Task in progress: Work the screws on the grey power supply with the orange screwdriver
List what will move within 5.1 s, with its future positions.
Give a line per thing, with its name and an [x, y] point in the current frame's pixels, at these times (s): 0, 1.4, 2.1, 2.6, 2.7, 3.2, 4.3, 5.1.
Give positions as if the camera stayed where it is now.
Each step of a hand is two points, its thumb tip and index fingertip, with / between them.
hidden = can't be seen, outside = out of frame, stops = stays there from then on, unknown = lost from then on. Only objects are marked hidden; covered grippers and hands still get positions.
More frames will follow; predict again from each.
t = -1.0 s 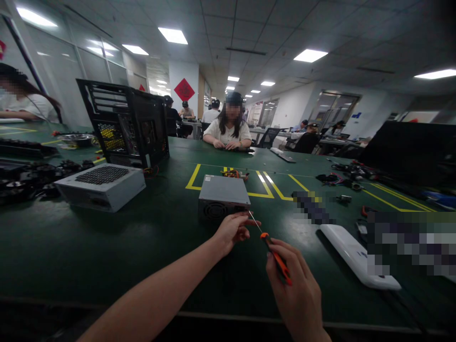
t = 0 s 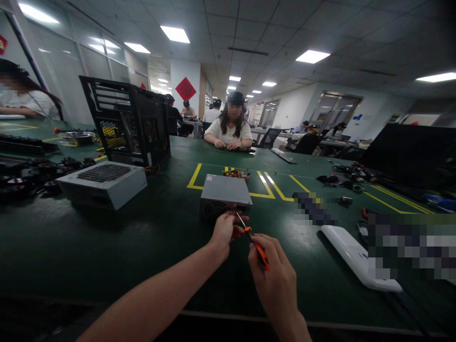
orange and black screwdriver: [256, 246] [251, 250] [249, 246] [250, 249] [250, 250] [248, 253] stops
left hand: [235, 219]/[240, 213] [239, 210]/[242, 213] stops
right hand: [255, 249]/[250, 239] [250, 249]/[243, 238] [242, 247]/[248, 233] [245, 248]/[247, 238] [247, 250]/[243, 243] [244, 251]/[240, 243] [245, 254]/[243, 243] [246, 257]/[242, 243]

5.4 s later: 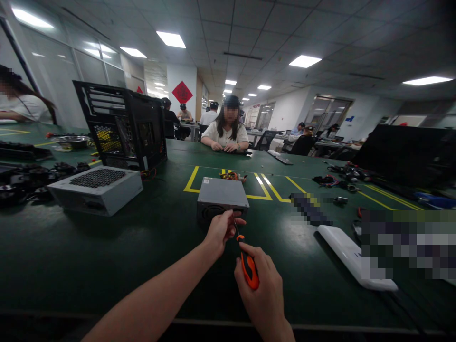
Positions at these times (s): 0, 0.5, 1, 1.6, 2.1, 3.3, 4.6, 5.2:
left hand: [232, 212]/[241, 215] [231, 214]/[240, 216] [230, 214]/[239, 216] [234, 211]/[240, 215] [231, 215]/[240, 216] [226, 209]/[230, 204] [229, 215]/[233, 200] [229, 215]/[233, 201]
right hand: [243, 261]/[241, 248] [245, 259]/[246, 246] [244, 255]/[245, 245] [246, 254]/[242, 250] [242, 256]/[237, 249] [250, 253]/[246, 248] [244, 252]/[244, 244] [243, 260]/[239, 251]

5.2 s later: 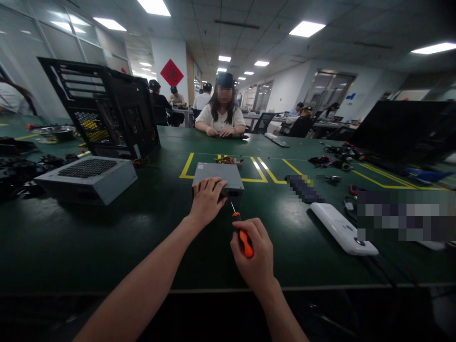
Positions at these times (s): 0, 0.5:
orange and black screwdriver: [242, 235] [251, 170]
left hand: [224, 197]/[227, 184] [237, 200]/[239, 204]
right hand: [237, 237]/[233, 229] [243, 166]/[245, 168]

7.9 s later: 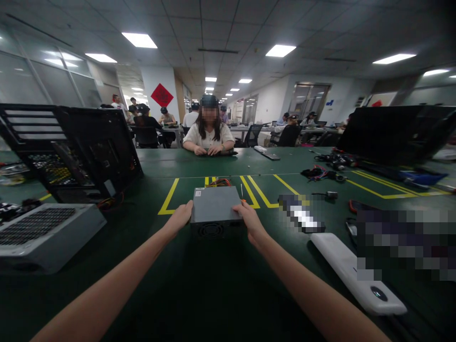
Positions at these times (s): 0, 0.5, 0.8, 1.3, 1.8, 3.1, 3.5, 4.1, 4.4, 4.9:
orange and black screwdriver: [242, 201] [231, 196] [231, 198] [232, 201] [241, 224] [239, 243] [240, 240] [254, 227] [243, 227] [239, 230]
grey power supply with plain top: [216, 210] [206, 212] [208, 207] [209, 210] stops
grey power supply with top fan grille: [39, 236] [39, 236] [39, 236] [39, 236] [39, 236] [9, 244] outside stops
right hand: [234, 208]/[231, 202] [225, 198]/[222, 201] [224, 194]/[223, 195] [229, 196]/[224, 202] [236, 211]/[234, 213] [233, 233]/[232, 226] [234, 233]/[233, 223] [245, 226]/[244, 220] [235, 227]/[233, 219] [232, 215]/[229, 217]

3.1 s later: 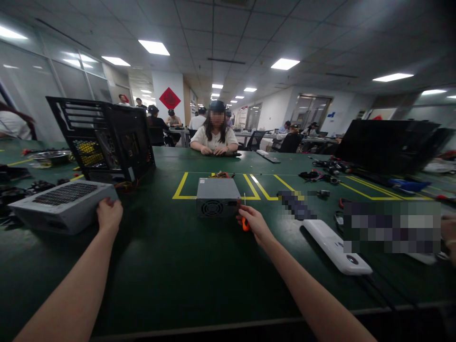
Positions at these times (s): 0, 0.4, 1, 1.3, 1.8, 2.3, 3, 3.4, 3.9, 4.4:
orange and black screwdriver: [244, 219] [245, 218] [257, 206] [248, 206] [244, 210] [243, 206] [243, 202] [242, 206] [233, 218] [229, 221]
left hand: [120, 201]/[114, 199] [146, 194]/[145, 189] [213, 219]/[217, 220] [210, 220]/[213, 221] [204, 223]/[206, 224] [217, 214]/[220, 213] [189, 195]/[191, 195] [196, 201]/[198, 201] [191, 194]/[192, 194] [195, 196]/[192, 192]
right hand: [239, 211]/[238, 207] [241, 211]/[239, 204] [250, 204]/[249, 201] [242, 204]/[240, 201] [239, 197]/[236, 201] [242, 201]/[240, 198] [240, 204]/[241, 199] [240, 206]/[240, 200] [230, 219]/[229, 209] [225, 224]/[223, 217]

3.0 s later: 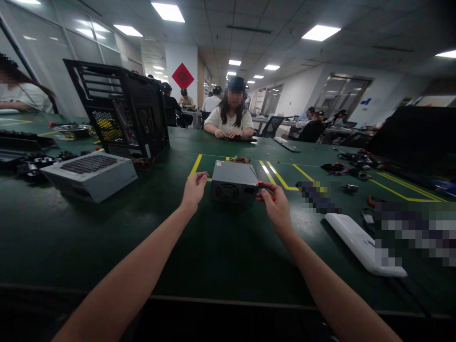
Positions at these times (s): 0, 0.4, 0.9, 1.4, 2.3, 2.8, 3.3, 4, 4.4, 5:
orange and black screwdriver: [266, 188] [264, 191] [259, 203] [253, 206] [250, 205] [244, 221] [248, 230] [257, 247] [254, 239] [252, 235]
left hand: [208, 176]/[209, 176] [215, 182]/[217, 182] [211, 174]/[212, 174] [215, 176]/[212, 173] [216, 177]/[213, 170] [221, 180]/[220, 174] [225, 179]/[226, 183] [238, 198]/[241, 201] [239, 202]/[243, 203] [242, 202]/[245, 204]
right hand: [263, 190]/[263, 184] [262, 191]/[261, 186] [254, 204]/[253, 194] [248, 208]/[246, 201] [247, 205]/[247, 201] [237, 210]/[236, 212] [239, 219]/[240, 219] [252, 229]/[248, 232] [250, 222]/[246, 224] [249, 219]/[245, 220]

